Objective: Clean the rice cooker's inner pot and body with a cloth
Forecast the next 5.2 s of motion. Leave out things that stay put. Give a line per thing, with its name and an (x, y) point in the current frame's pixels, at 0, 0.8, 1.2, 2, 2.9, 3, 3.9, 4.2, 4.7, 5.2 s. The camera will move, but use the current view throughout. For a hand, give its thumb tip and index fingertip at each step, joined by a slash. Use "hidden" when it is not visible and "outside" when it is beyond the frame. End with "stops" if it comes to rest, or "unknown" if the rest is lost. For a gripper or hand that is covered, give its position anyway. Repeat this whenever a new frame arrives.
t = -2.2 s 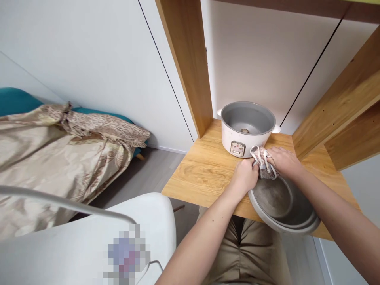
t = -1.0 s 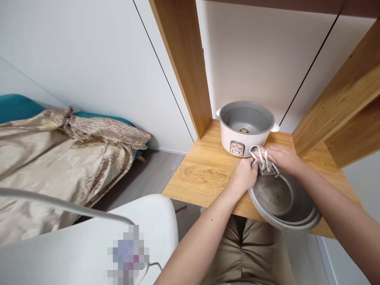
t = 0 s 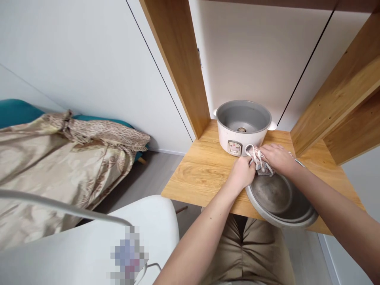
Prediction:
left hand: (253, 162)/(259, 165) (252, 162)/(258, 164) (253, 162)/(259, 164) (251, 162)/(255, 163) (253, 163)/(253, 161) (255, 162)/(257, 159) (255, 160)/(259, 156) (257, 162)/(263, 156) stops

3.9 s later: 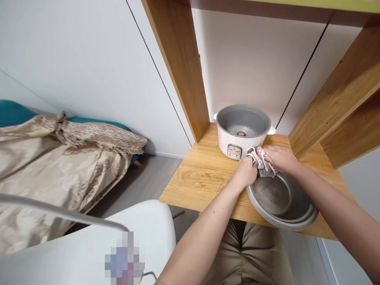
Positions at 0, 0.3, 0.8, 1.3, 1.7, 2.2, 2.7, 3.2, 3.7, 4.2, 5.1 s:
right hand: (261, 156)/(262, 154) (257, 157)/(258, 156) (261, 156)/(262, 154) (260, 157)/(262, 154) (259, 156)/(258, 153) (256, 158)/(258, 156) (258, 158)/(260, 155) (258, 158)/(259, 155) (255, 160)/(256, 156) stops

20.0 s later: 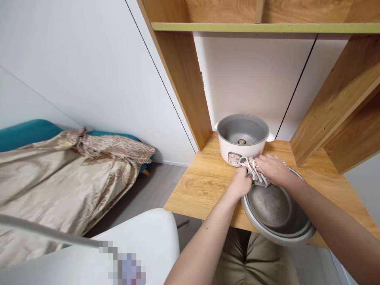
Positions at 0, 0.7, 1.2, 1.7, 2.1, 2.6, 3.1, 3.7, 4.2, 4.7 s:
left hand: (251, 175)/(258, 167) (252, 180)/(256, 173) stops

